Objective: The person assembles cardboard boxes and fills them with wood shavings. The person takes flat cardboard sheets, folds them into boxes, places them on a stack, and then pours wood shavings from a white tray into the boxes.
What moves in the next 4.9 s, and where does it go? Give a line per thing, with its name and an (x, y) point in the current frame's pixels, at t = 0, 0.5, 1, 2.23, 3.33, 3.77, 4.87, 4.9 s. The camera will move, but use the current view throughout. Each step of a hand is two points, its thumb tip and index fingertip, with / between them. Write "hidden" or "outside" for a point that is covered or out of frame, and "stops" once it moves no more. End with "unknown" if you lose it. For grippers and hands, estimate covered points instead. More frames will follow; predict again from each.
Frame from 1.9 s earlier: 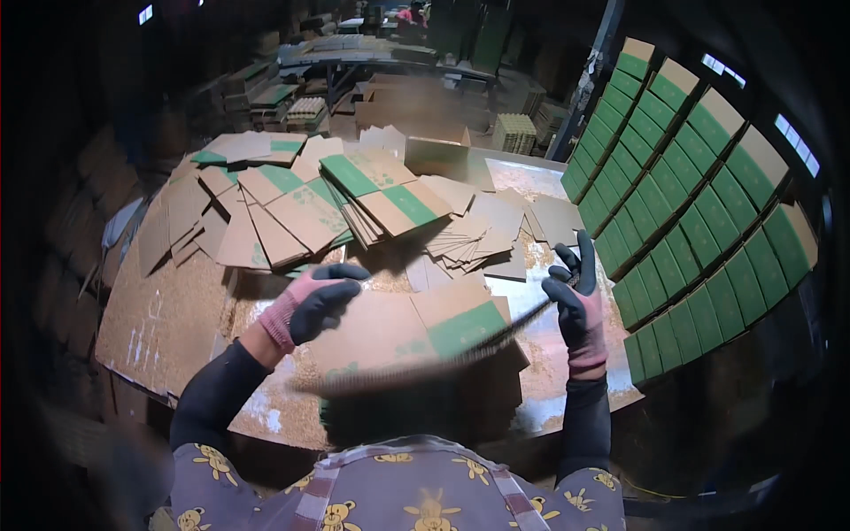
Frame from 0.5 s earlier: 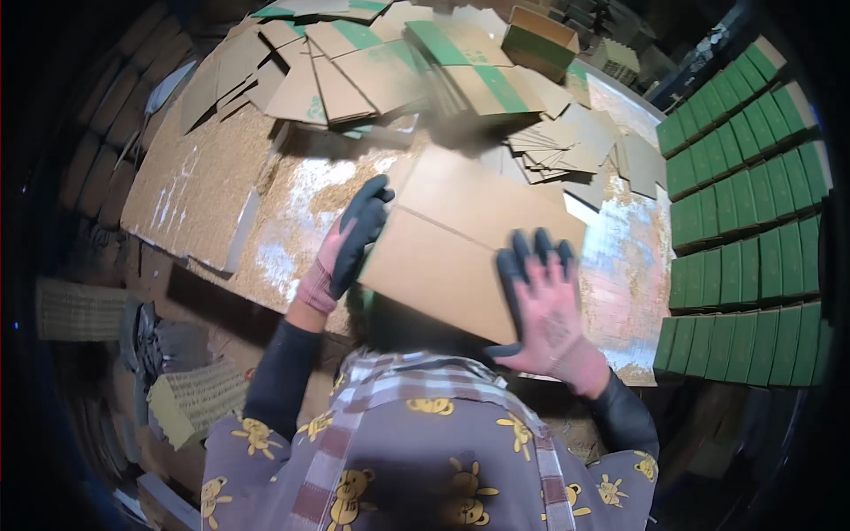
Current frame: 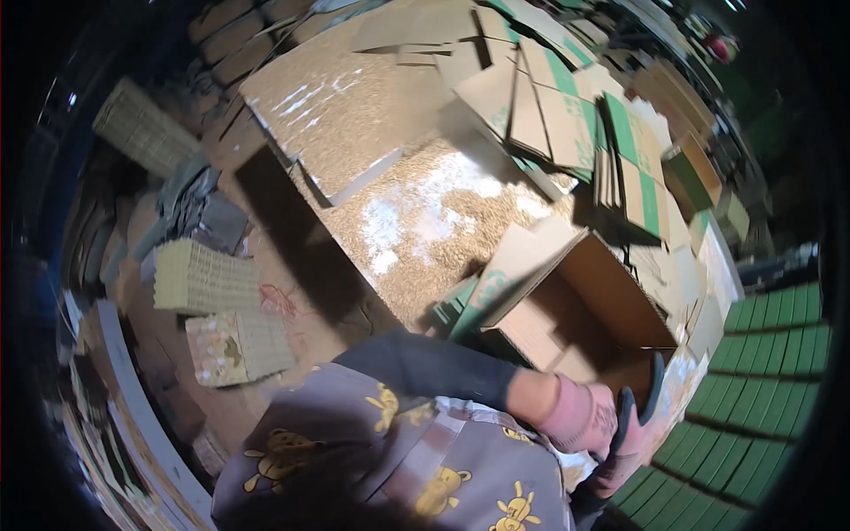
green and brown cardboard box: (578, 325) (572, 346) (595, 331) (654, 336) (625, 344) (610, 334) (612, 474) (612, 474)
white tray of wood shavings: (339, 149) (360, 163) (557, 216) (587, 318) hidden hidden hidden hidden
flat cardboard insert sheet: hidden hidden hidden (735, 356) (661, 375) (634, 355) (616, 480) (616, 480)
green and brown cardboard box: hidden hidden hidden (635, 371) (635, 371) (635, 371) (591, 362) (597, 367)
left hand: (578, 438)/(584, 430) (320, 188)/(310, 187) (440, 188)/(462, 166) (525, 253)/(534, 208) (560, 327)/(595, 317) (531, 257)/(538, 241) (556, 362)/(588, 334) (567, 345)/(599, 317)
right hand: (631, 400)/(655, 367) (624, 393)/(645, 350) (625, 377)/(653, 341) (701, 373)/(707, 371) (635, 375)/(667, 349) (590, 331)/(621, 324) (633, 390)/(644, 384) (642, 397)/(653, 388)

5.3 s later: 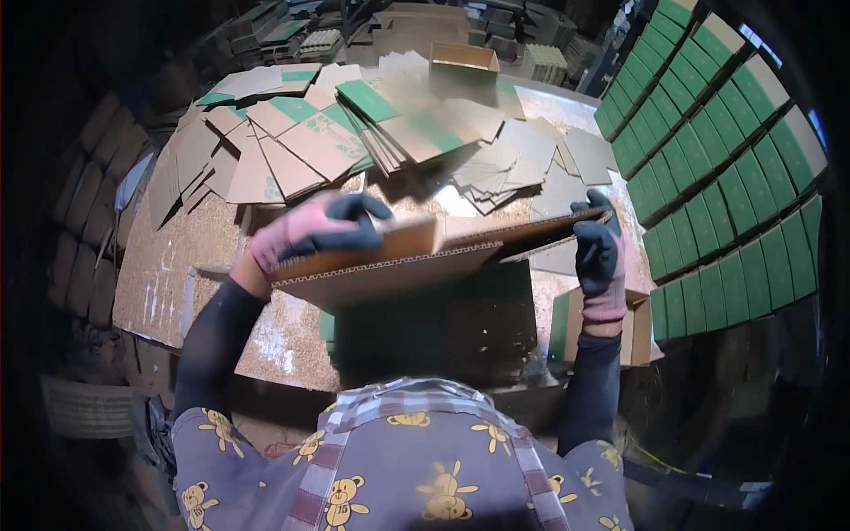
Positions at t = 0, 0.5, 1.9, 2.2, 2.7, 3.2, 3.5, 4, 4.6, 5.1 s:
green and brown cardboard box: (438, 255) (440, 247) (421, 269) (467, 291) (458, 274) (428, 267) (429, 323) (408, 260) (387, 264) (412, 249)
white tray of wood shavings: hidden hidden (175, 241) (208, 241) (293, 300) (253, 237) (401, 223) (433, 232) (393, 272) hidden
flat cardboard insert sheet: (571, 248) (571, 248) (571, 248) (571, 248) (571, 248) (571, 248) (571, 248) (571, 248) (555, 239) (424, 241)
left hand: (375, 256)/(392, 223) (410, 227)/(412, 170) (379, 280)/(381, 257) (257, 283)/(240, 267) (262, 303)/(255, 293) (183, 279)/(194, 256) (312, 236)/(317, 205) (342, 242)/(332, 226) (305, 264)/(284, 229) (377, 255)/(387, 227)
right hand: (585, 227)/(583, 206) (498, 211)/(510, 163) (536, 288)/(545, 253) (556, 308)/(555, 263) (548, 286)/(540, 250) (502, 261)/(499, 217) (506, 291)/(516, 240) (510, 285)/(503, 219) (545, 262)/(540, 243) (408, 298)/(402, 270)

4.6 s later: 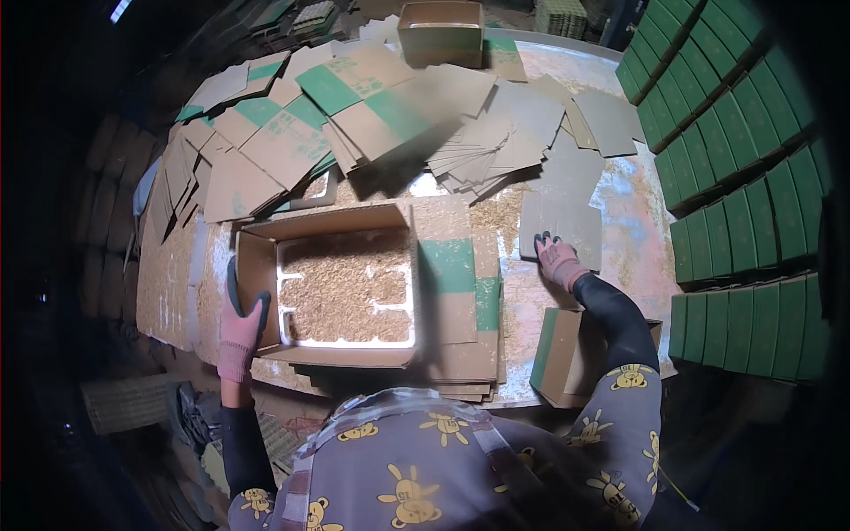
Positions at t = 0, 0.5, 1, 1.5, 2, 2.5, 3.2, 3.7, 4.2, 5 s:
green and brown cardboard box: (332, 289) (330, 293) (343, 287) (554, 341) (618, 355) stops
flat cardboard insert sheet: (560, 231) (327, 295) (333, 296) (557, 366) (628, 377) stops
green and brown cardboard box: (445, 272) (445, 272) (445, 272) (445, 272) (445, 272) (441, 251) (389, 281) (405, 286) (415, 281) (437, 274)
white tray of wood shavings: hidden hidden hidden hidden hidden hidden (163, 330) (163, 330) (163, 330) (189, 323)
left hand: (253, 296)/(231, 265) (297, 300)/(304, 269) (264, 255)/(261, 218) (469, 303)/(467, 273) (491, 325)/(503, 298) (320, 268)/(314, 222) (314, 329)/(340, 314) (308, 284)/(311, 252) (405, 421)/(425, 414) (190, 346)/(196, 337)
right hand: (547, 258)/(542, 233) (334, 340)/(331, 308) (429, 281)/(455, 255) (646, 423)/(651, 377) (632, 445)/(639, 429) (554, 316)/(554, 289) (401, 255)/(441, 191) (396, 397)/(400, 313) (493, 324)/(523, 276) (515, 295)/(512, 251)

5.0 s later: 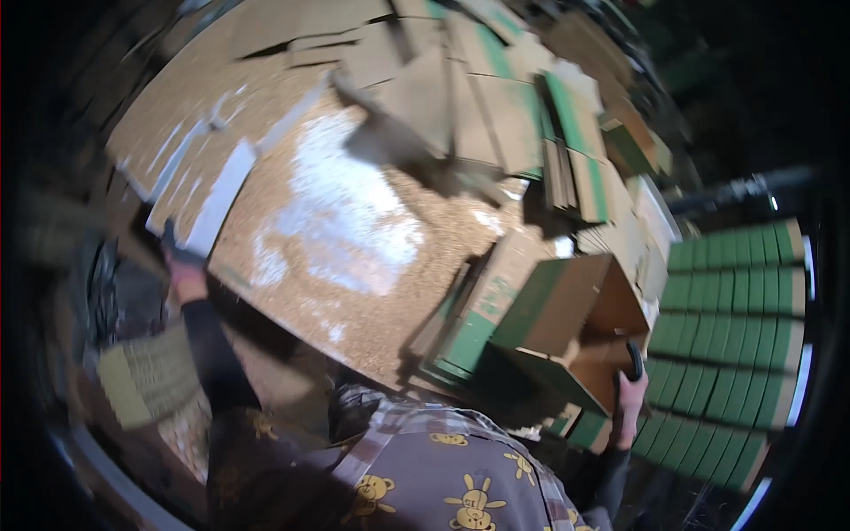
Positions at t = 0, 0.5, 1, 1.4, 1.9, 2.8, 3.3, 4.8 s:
green and brown cardboard box: (571, 335) (529, 369) (565, 317) (594, 329) (570, 337) (539, 321) (624, 418) (637, 432)
white tray of wood shavings: (202, 192) (668, 369) (640, 363) (628, 349) (607, 354) hidden hidden hidden
flat cardboard insert sheet: hidden hidden hidden (619, 278) (684, 343) (559, 331) (634, 430) (631, 444)
green and brown cardboard box: hidden hidden (539, 353) (539, 353) (539, 353) (539, 353) (539, 353) (550, 373)
left hand: (173, 221)/(185, 211) (542, 319)/(577, 279) (560, 300)/(552, 265) (572, 305)/(600, 276) (548, 307)/(540, 269) (512, 273)/(508, 254) (619, 399)/(619, 366) (586, 415)/(607, 390)
right hand: (619, 376)/(630, 350) (594, 351)/(618, 323) (640, 368)/(644, 320) (603, 274)/(597, 279) (636, 348)/(649, 337) (584, 353)/(592, 337) (625, 462)/(629, 449) (667, 371)/(677, 360)

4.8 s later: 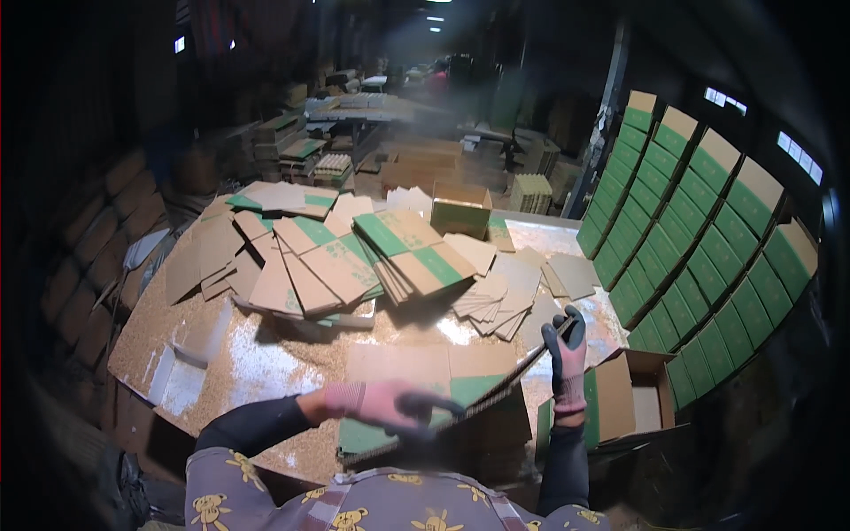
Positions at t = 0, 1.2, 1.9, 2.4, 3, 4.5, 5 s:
green and brown cardboard box: (458, 412) (436, 404) (448, 387) (486, 406) (442, 381) (474, 340) (433, 359)
white tray of wood shavings: (202, 329) (202, 329) (202, 329) (202, 340) (288, 410) (419, 321) (403, 359)
left hand: (413, 408)/(439, 381) (409, 369)/(396, 338) (486, 449)/(488, 435) (234, 371)/(216, 357) (280, 364)/(276, 359) (333, 318)/(338, 299) (366, 333)/(356, 316)
right hand: (556, 325)/(568, 307) (487, 389)/(505, 340) (523, 403)/(534, 377) (536, 392)/(539, 371) (498, 359)/(499, 339) (468, 390)/(487, 322) (513, 337)/(519, 326)

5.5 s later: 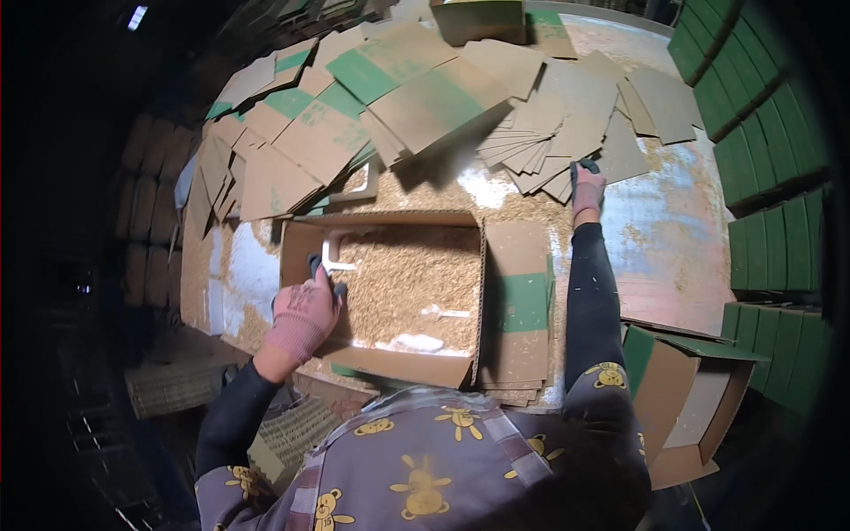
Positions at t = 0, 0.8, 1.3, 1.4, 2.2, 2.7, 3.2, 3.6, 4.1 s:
green and brown cardboard box: (385, 299) (385, 299) (385, 299) (385, 299) (412, 312) (714, 370) (724, 342) (719, 371) (698, 492)
white tray of wood shavings: (401, 292) (409, 288) (312, 324) hidden hidden hidden hidden hidden hidden
flat cardboard insert sheet: (616, 153) (656, 137) (342, 344) (361, 346) (426, 348) (708, 393) (732, 327) (714, 374) (703, 495)
left hand: (338, 296)/(320, 277) (419, 342)/(436, 323) (272, 275)/(252, 248) (315, 299)/(306, 272) (359, 285)/(377, 262) (653, 364)/(660, 331) (678, 354)/(658, 317) (668, 368)/(653, 314) outside
right hand: (577, 161)/(585, 163) (645, 179)/(641, 179) (413, 340)/(401, 315) (405, 347)/(400, 323) (467, 337)/(512, 283) (710, 431)/(726, 414) (695, 399)/(711, 394) (701, 414)/(716, 413) (478, 522)/(479, 498)

